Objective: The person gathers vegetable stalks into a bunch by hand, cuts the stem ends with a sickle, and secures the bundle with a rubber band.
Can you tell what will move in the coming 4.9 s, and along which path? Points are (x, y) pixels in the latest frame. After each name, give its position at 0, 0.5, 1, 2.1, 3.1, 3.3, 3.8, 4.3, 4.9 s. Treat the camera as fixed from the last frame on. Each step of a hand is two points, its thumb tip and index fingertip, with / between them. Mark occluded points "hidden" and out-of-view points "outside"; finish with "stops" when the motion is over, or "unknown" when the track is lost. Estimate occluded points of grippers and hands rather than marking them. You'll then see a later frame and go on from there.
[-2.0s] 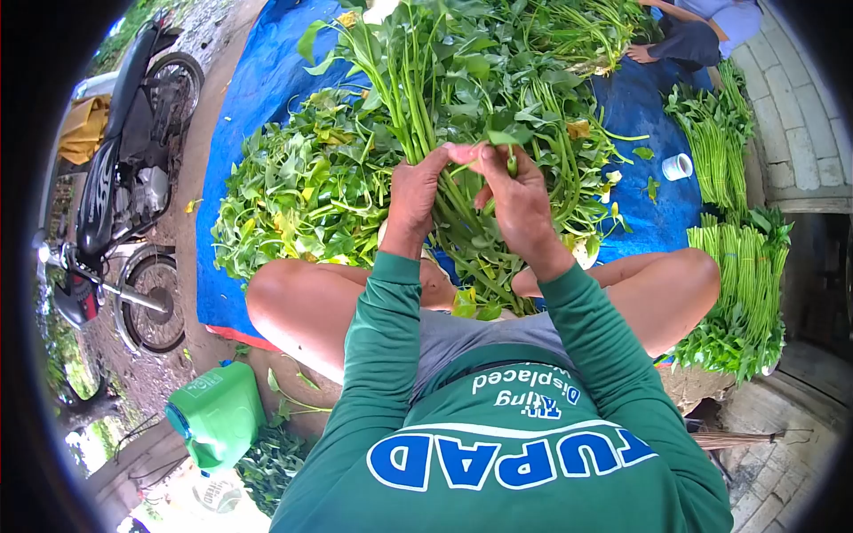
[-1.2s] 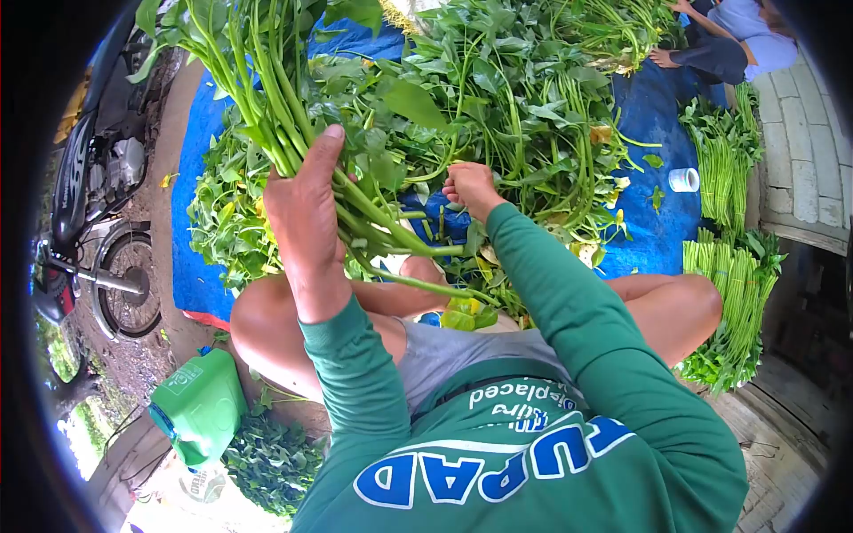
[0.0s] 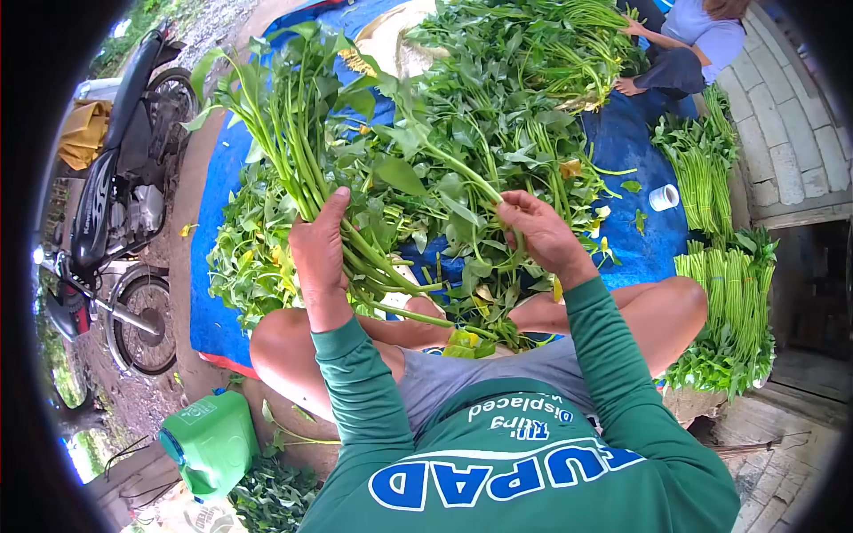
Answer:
bunch of water spinach: (301, 173) (384, 157) (464, 158) (411, 176) (374, 162) (373, 169) (366, 174) (353, 175) (410, 166)
water spinach stalk: (453, 163) (644, 198) (636, 157) hidden hidden hidden hidden hidden hidden
water spinach stalk: hidden hidden hidden hidden hidden (496, 174) (478, 167) (502, 140) (562, 158)
left hand: (342, 188)/(340, 194) (418, 191)/(412, 194) (495, 194)/(486, 200) (444, 190)/(446, 196) (412, 186)/(408, 192) (410, 191)/(406, 198) (401, 192)/(396, 201) (392, 193)/(389, 202) (444, 199)/(437, 201)
right hand: (504, 206)/(497, 202) (569, 240)/(564, 227) (584, 206)/(592, 194) (528, 334)/(521, 328) (517, 267)/(505, 255) (505, 205)/(504, 200) (482, 197)/(481, 194) (522, 161)/(504, 162) (564, 197)/(569, 187)

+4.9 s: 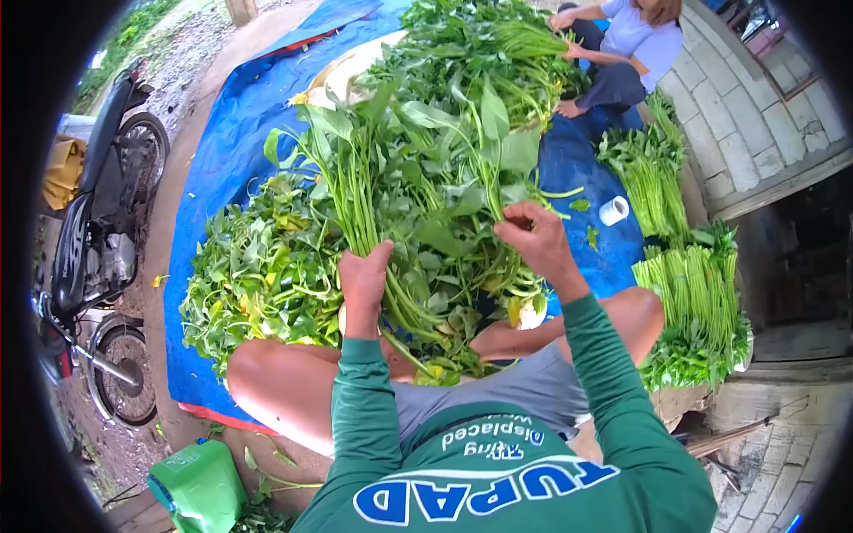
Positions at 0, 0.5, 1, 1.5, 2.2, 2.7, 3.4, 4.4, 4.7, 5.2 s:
bunch of water spinach: (356, 213) (397, 215) (403, 220) (401, 221) (403, 223) (399, 255) (385, 228) (398, 230) (406, 242) (408, 256)
water spinach stalk: (493, 189) (462, 214) (438, 231) (428, 229) (482, 185) hidden hidden hidden hidden hidden
water spinach stalk: hidden hidden hidden hidden hidden hidden (500, 223) (528, 193) (437, 238) hidden
left hand: (389, 241)/(383, 243) (429, 243)/(426, 246) (432, 245)/(430, 241) (427, 244)/(425, 243) (435, 245)/(433, 248) (431, 269)/(436, 278) (416, 252)/(417, 252) (429, 253)/(431, 255) (433, 257)/(438, 261) (440, 284)/(435, 282)
right hand: (499, 226)/(504, 216) (468, 255)/(481, 244) (450, 273)/(447, 258) (460, 301)/(457, 284) (516, 221)/(514, 217) (433, 293)/(434, 284) (509, 231)/(513, 232) (540, 231)/(544, 224) (459, 270)/(462, 269) (440, 286)/(443, 291)

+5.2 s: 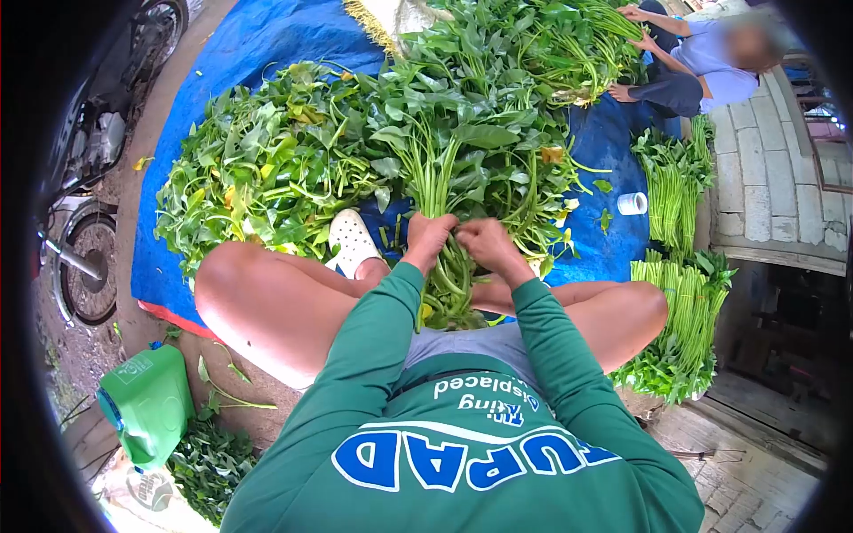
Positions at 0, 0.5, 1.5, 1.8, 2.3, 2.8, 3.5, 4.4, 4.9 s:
bunch of water spinach: (429, 180) (444, 166) (444, 174) (447, 175) (453, 169) (456, 171) (407, 150) (423, 157) (421, 173)
water spinach stalk: hidden hidden hidden hidden hidden hidden (546, 154) (531, 139) hidden
left hand: (456, 218)/(449, 215) (460, 216)/(452, 203) (460, 221)/(452, 208) (473, 216)/(465, 204) (478, 219)/(464, 203) (465, 224)/(450, 203) (436, 188)/(424, 184) (454, 190)/(448, 192) (444, 203)/(442, 207)
right hand: (458, 221)/(458, 227) (471, 146)/(474, 150) (464, 165)/(475, 164) (459, 174)/(462, 172) (482, 175)/(495, 170) (484, 165)/(503, 152) (544, 181)/(549, 182) (534, 193)/(536, 181) (450, 236)/(445, 234)

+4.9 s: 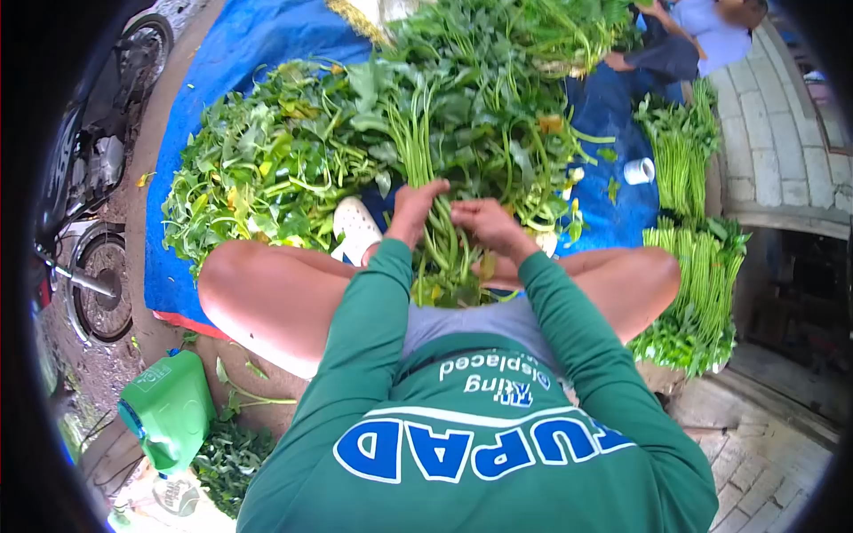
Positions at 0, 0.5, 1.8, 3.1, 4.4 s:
bunch of water spinach: (417, 153) (377, 123) (351, 116) (329, 116) (302, 117)
left hand: (443, 181)/(442, 185) (410, 130)/(411, 138) (385, 121)/(386, 132) (364, 110)/(365, 118) (333, 109)/(332, 115)
right hand: (452, 213)/(446, 211) (461, 256)/(462, 243) (465, 245)/(466, 243) (458, 229)/(450, 235) (476, 228)/(479, 228)

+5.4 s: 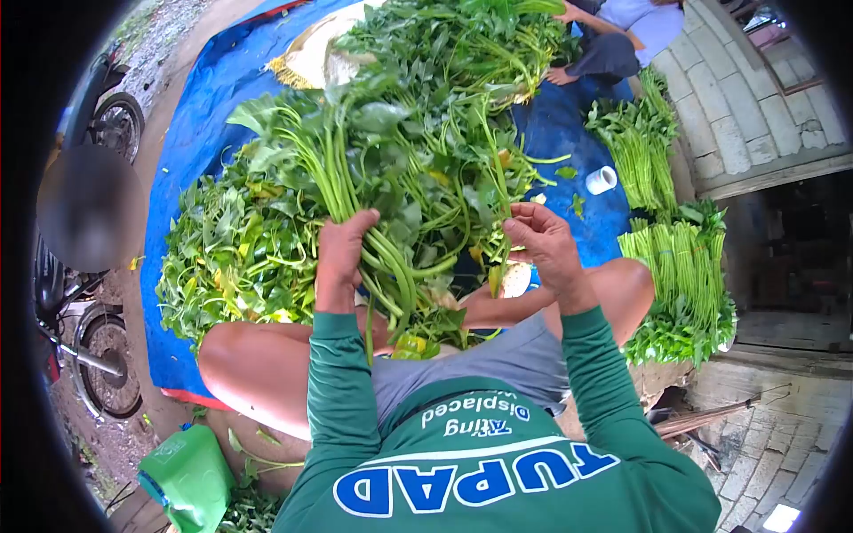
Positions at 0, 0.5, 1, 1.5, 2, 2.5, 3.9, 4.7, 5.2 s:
bunch of water spinach: (336, 184) (390, 198) (365, 205) (358, 195) (370, 197) (386, 203) (349, 206) (239, 212) (220, 225)
water spinach stalk: (501, 184) (408, 197) hidden hidden hidden hidden hidden hidden hidden
water spinach stalk: hidden hidden hidden (502, 132) (515, 163) (450, 126) hidden hidden hidden
left hand: (374, 210)/(373, 214) (415, 223)/(420, 224) (394, 233)/(391, 232) (391, 224)/(387, 225) (402, 229)/(401, 232) (418, 232)/(418, 238) (384, 228)/(385, 233) (274, 207)/(274, 209) (252, 217)/(255, 219)
right hand: (508, 221)/(508, 210) (432, 232)/(433, 223) (480, 209)/(481, 206) (520, 152)/(517, 155) (535, 188)/(525, 187) (460, 159)/(469, 164) (442, 193)/(440, 184) (399, 324)/(398, 321) (390, 252)/(395, 252)

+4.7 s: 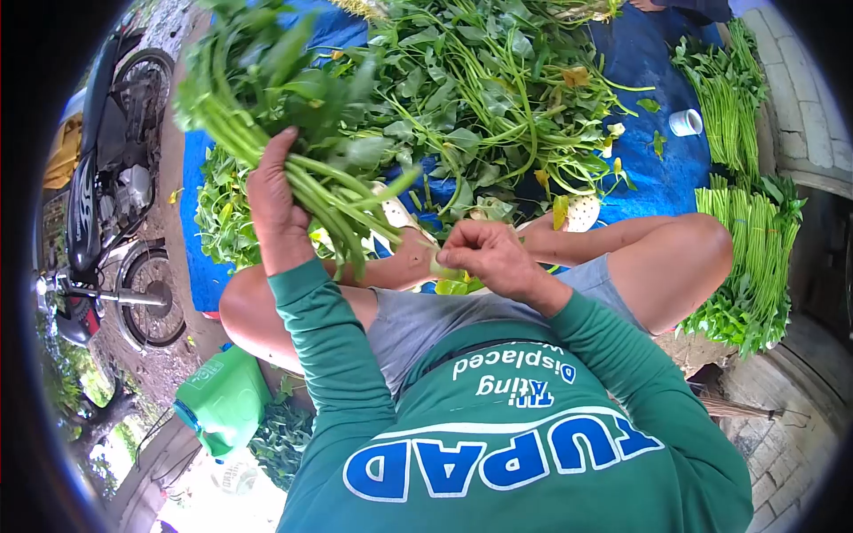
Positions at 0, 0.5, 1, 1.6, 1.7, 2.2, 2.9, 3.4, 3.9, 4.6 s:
bunch of water spinach: (251, 140) (232, 157) (246, 145) (412, 93) (436, 100) (459, 114) (408, 116) (413, 111) (400, 111) (366, 102)
water spinach stalk: hidden (430, 142) (424, 122) (623, 81) (628, 81) (490, 125) hidden hidden hidden hidden
left hand: (291, 129)/(295, 129) (268, 142)/(274, 143) (286, 142)/(292, 146) (457, 132)/(451, 138) (479, 134)/(473, 141) (489, 137)/(496, 146) (446, 127)/(445, 134) (452, 126)/(455, 131) (443, 127)/(443, 128) (409, 122)/(405, 126)
right hand: (440, 261)/(440, 255) (444, 168)/(450, 168) (446, 154)/(447, 150) (630, 134)/(623, 125) (634, 135)/(630, 129) (509, 161)/(509, 164) (495, 214)/(496, 209) (481, 178)/(477, 172) (481, 203)/(483, 190) (531, 137)/(543, 134)

